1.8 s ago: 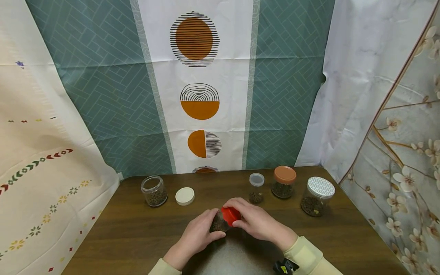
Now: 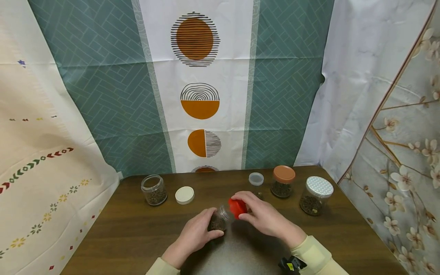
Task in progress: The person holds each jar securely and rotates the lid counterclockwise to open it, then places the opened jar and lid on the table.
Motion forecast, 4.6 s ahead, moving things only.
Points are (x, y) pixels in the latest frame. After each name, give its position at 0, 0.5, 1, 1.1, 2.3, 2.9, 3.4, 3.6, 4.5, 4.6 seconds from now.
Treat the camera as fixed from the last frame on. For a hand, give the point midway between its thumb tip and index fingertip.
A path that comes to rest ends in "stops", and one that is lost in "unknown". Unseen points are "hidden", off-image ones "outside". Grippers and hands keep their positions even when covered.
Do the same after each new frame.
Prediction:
small glass jar of dark spices: (219, 219) (216, 219) (209, 218) (208, 217) (188, 214) (177, 213) (169, 213) (165, 212) (156, 212) (155, 212)
red lid: (237, 208) (239, 208) (238, 211) (238, 211) (225, 216) (215, 218) (203, 214) (197, 214) (182, 214) (180, 214)
left hand: (218, 223) (215, 225) (208, 224) (207, 224) (186, 224) (176, 221) (168, 218) (164, 218) (156, 217) (155, 218)
right hand: (233, 209) (235, 209) (233, 212) (232, 213) (219, 217) (209, 218) (197, 216) (191, 215) (177, 217) (176, 217)

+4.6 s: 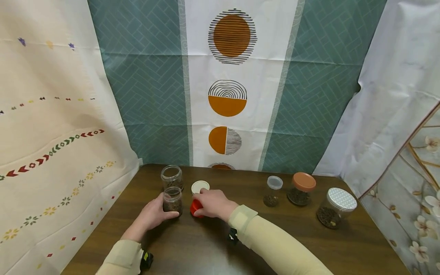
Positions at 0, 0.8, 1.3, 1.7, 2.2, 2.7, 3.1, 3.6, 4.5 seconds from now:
left hand: (171, 207) (169, 206) (169, 207) (169, 207) (166, 205) (159, 198) (165, 194) (172, 194) (193, 199)
right hand: (192, 209) (189, 211) (188, 210) (188, 210) (187, 208) (198, 204) (209, 205) (222, 206) (244, 205)

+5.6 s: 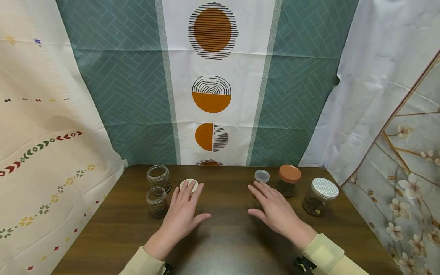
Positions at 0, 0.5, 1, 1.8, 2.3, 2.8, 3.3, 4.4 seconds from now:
slim clear plastic jar: (259, 191) (259, 191) (259, 191) hidden hidden hidden hidden (248, 206)
small translucent lid: (262, 176) (262, 176) (262, 176) (262, 176) (262, 176) (262, 176) (257, 181) (248, 192)
left hand: (204, 200) (212, 201) (217, 201) unknown
right hand: (247, 199) (252, 193) (253, 187) (253, 181) (252, 180) (253, 181) (252, 182) (241, 194)

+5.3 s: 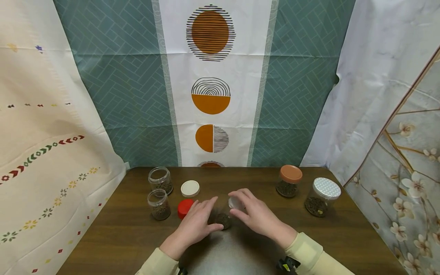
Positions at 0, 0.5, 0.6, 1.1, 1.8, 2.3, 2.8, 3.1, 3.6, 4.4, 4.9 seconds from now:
left hand: (218, 213) (220, 218) stops

